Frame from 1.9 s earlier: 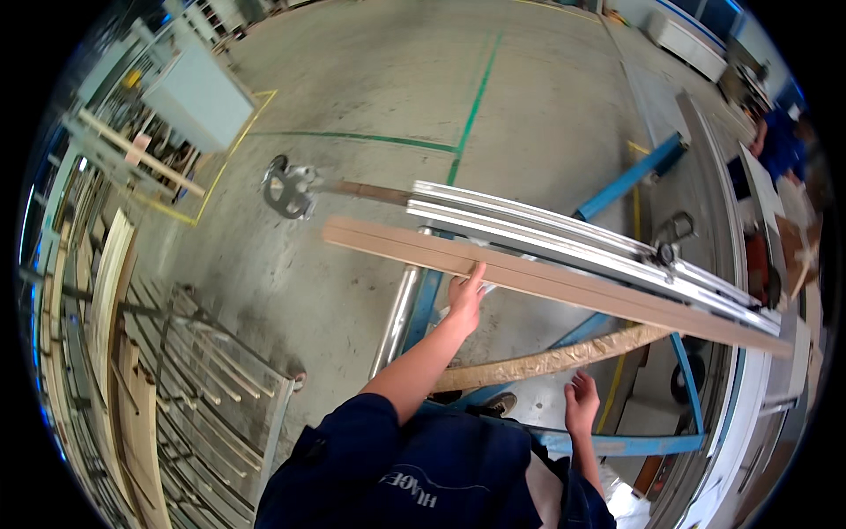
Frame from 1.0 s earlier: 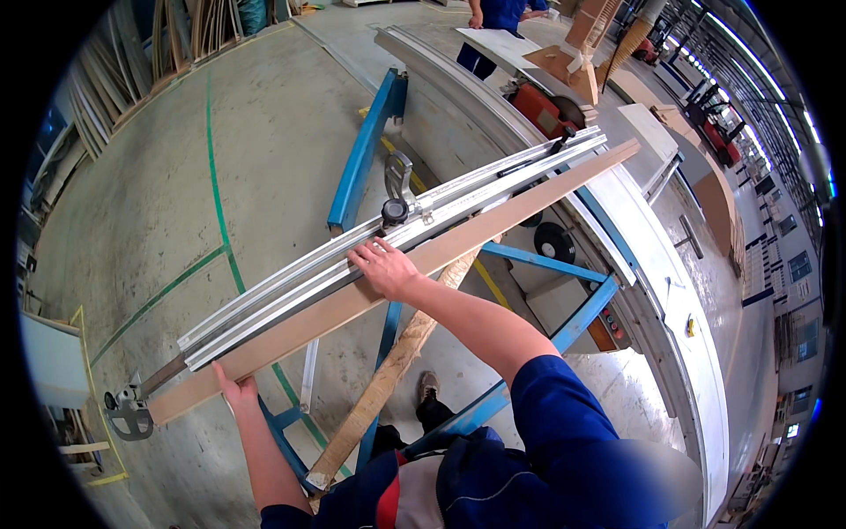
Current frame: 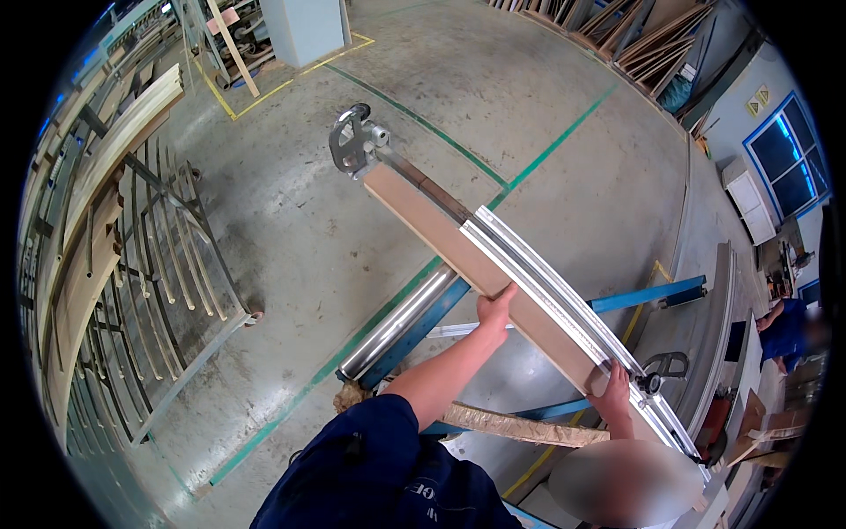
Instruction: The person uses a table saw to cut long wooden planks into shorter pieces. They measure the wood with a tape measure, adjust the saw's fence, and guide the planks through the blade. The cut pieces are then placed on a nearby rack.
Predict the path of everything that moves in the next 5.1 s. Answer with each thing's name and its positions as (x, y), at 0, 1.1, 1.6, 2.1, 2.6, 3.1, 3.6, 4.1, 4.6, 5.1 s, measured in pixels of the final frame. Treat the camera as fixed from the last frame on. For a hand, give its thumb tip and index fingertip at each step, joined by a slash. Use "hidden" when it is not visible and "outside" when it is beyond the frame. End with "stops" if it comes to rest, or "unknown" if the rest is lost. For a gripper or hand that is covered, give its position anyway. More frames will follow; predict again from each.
long wooden strip: (531, 312) (488, 260) (488, 247) (490, 255) (485, 266) (498, 290) (618, 398) (618, 398) (657, 447) (651, 440)
long wooden strip: (524, 321) (480, 268) (481, 256) (482, 265) (477, 278) (490, 302) (610, 406) (610, 406) (651, 454) (645, 448)
sliding saw table with aluminium fence: (582, 324) (582, 324) (582, 324) (582, 324) (582, 324) (582, 324) (582, 324) (582, 324) (582, 324) (616, 372)
left hand: (513, 281)/(502, 290) (501, 261)/(499, 265) (495, 271)/(496, 284) (493, 308)/(489, 310) (466, 380)/(464, 382) (463, 382)/(461, 376) (449, 359)/(450, 352) (534, 447)/(537, 439) (646, 465)/(641, 459) (650, 430)/(640, 422)
right hand: (589, 397)/(614, 358) (593, 390)/(622, 356) (596, 384)/(628, 352) (595, 389)/(622, 358) (592, 403)/(621, 368) (587, 401)/(619, 367) (498, 470)/(522, 455) outside outside (662, 498)/(670, 491)

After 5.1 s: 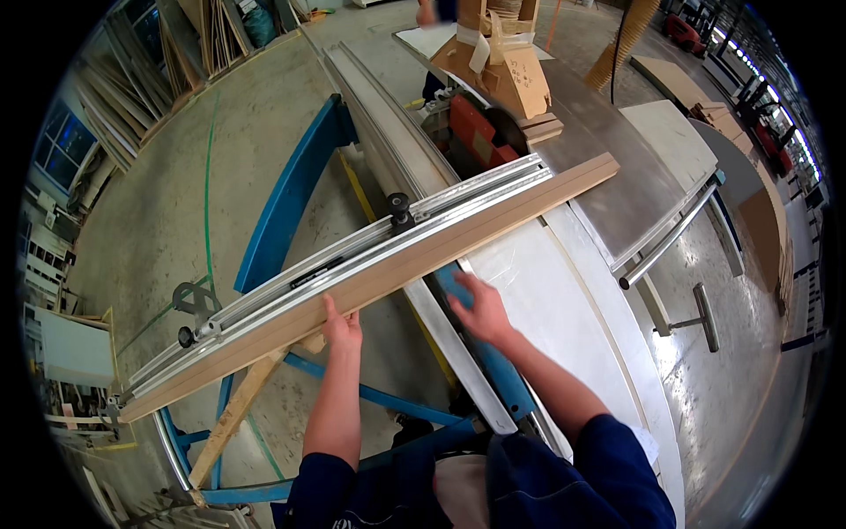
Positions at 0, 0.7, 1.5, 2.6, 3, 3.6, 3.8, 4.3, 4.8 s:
long wooden strip: (377, 275) (397, 269) (421, 257) (432, 246) (429, 248) (393, 261) (384, 269) (347, 289) (261, 335)
long wooden strip: (382, 287) (401, 280) (425, 267) (438, 256) (435, 258) (399, 271) (391, 279) (352, 300) (266, 346)
sliding saw table with aluminium fence: (364, 249) (368, 263) (379, 242) (394, 228) (399, 228) (397, 229) (392, 232) (364, 247) (291, 290)
left hand: (325, 295)/(330, 294) (323, 304)/(327, 304) (312, 303)/(322, 303) (384, 259)/(354, 229) (385, 257)/(355, 228) (389, 253)/(357, 227) (391, 253)/(358, 228) (379, 264)/(351, 243) (242, 365)/(244, 381)
right hand: (452, 298)/(456, 275) (445, 228)/(456, 213) (439, 224)/(450, 213) (436, 221)/(445, 211) (436, 220)/(444, 209) (441, 216)/(448, 205) (443, 218)/(449, 206) (447, 221)/(452, 209) (461, 241)/(463, 217)

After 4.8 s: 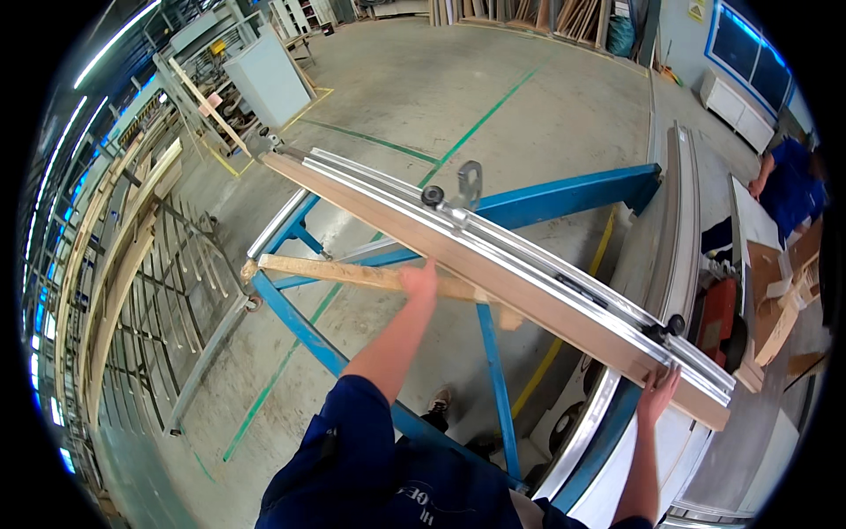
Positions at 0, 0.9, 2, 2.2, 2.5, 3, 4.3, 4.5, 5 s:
long wooden strip: (482, 267) (523, 434) (581, 476) (580, 467) (571, 469) (565, 469) outside stops
long wooden strip: (476, 278) (517, 450) (575, 493) (574, 484) (563, 488) (551, 497) outside stops
yellow tape measure: hidden outside outside outside outside outside (445, 459) (486, 520) (481, 519)
sliding saw table with aluminium fence: (542, 271) (619, 332) stops
left hand: (430, 260)/(412, 268) (392, 336)/(410, 338) (437, 417)/(455, 398) (433, 406)/(454, 397) (438, 402)/(449, 386) (431, 420)/(446, 411) (459, 448)/(454, 445) (491, 473)/(480, 471) (486, 468)/(478, 467)
right hand: (653, 377)/(670, 365) (508, 449)/(549, 428) outside outside outside outside outside (580, 515)/(572, 512) (614, 513)/(607, 510)

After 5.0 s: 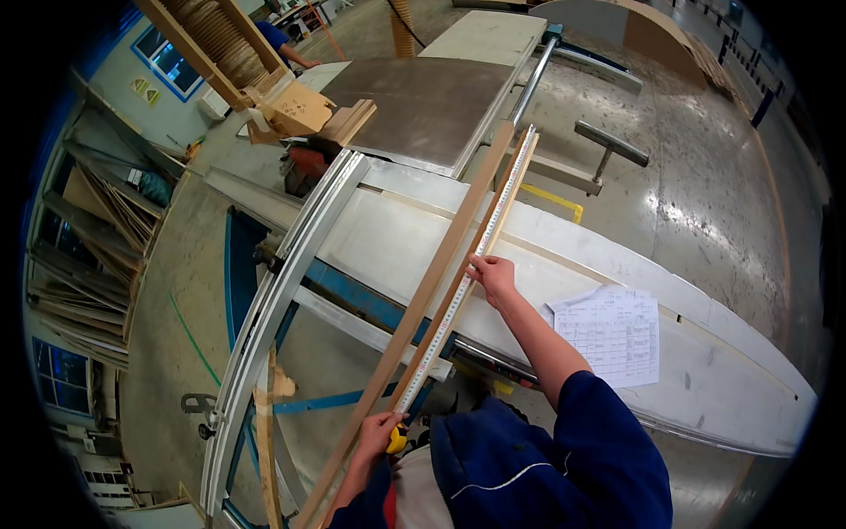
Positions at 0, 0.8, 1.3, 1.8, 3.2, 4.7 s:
yellow tape measure: (395, 439) (401, 430) (368, 489) outside outside outside
left hand: (400, 413)/(407, 418) (388, 417)/(392, 424) (360, 467)/(362, 471) outside/(334, 528) outside outside
right hand: (471, 256)/(470, 265) (447, 328)/(452, 342) (426, 448)/(437, 445) (473, 441)/(480, 444) outside (495, 527)/(495, 526)

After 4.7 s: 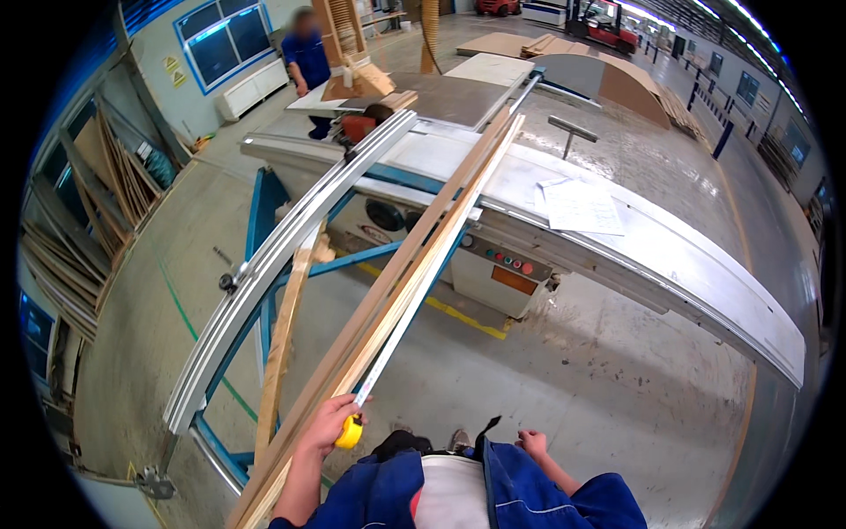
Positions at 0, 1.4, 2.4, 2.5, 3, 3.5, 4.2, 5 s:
long wooden strip: (387, 282) (387, 282) (451, 200) (450, 199) (444, 201) (439, 205) (437, 208) (430, 221)
long wooden strip: (407, 291) (407, 291) (472, 200) (469, 206) (470, 212) (469, 238) (446, 212) (434, 218)
yellow tape measure: (348, 431) (503, 180) (550, 143) (550, 143) (550, 143) (550, 143) hidden hidden
left hand: (357, 406)/(369, 401) (502, 197)/(502, 181) (397, 290)/(388, 302) (400, 291)/(388, 297) (407, 276)/(393, 278) (416, 324)/(401, 326) (406, 286)/(382, 264) (386, 235)/(370, 230)
right hand: (518, 432)/(518, 434) (500, 199)/(480, 209) (477, 208)/(470, 195) (470, 216)/(460, 205) (468, 219)/(464, 217) (475, 218)/(468, 216) (462, 204)/(448, 192) (398, 177)/(394, 172)

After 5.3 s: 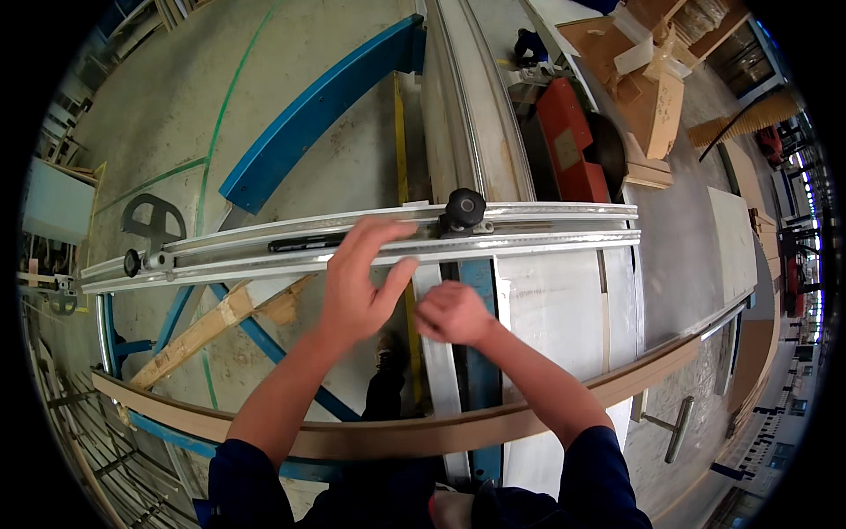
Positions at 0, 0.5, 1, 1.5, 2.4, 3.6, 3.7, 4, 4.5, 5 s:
black star knob: (465, 208) (460, 230) (454, 214) (453, 215) (462, 211) (462, 211) (462, 211) (462, 211) (460, 215) (454, 215)
sliding saw table with aluminium fence: (370, 238) (370, 238) (370, 238) (370, 238) (405, 231) (419, 224) (422, 223) stops
left hand: (412, 262)/(412, 229) (480, 236)/(496, 230) (476, 208)/(482, 189) (459, 229)/(446, 200) (319, 157)/(385, 102) (363, 150)/(388, 95) (360, 158)/(386, 96) (394, 182)/(404, 140) (483, 178)/(496, 210) (477, 195)/(469, 183)
right hand: (421, 315)/(427, 312) (361, 316)/(374, 320) (355, 309)/(348, 305) (354, 303)/(344, 275) (368, 319)/(366, 322) (366, 324)/(362, 322) (364, 318)/(358, 311) (358, 319)/(349, 307) (362, 317)/(360, 313) (363, 324)/(369, 324)

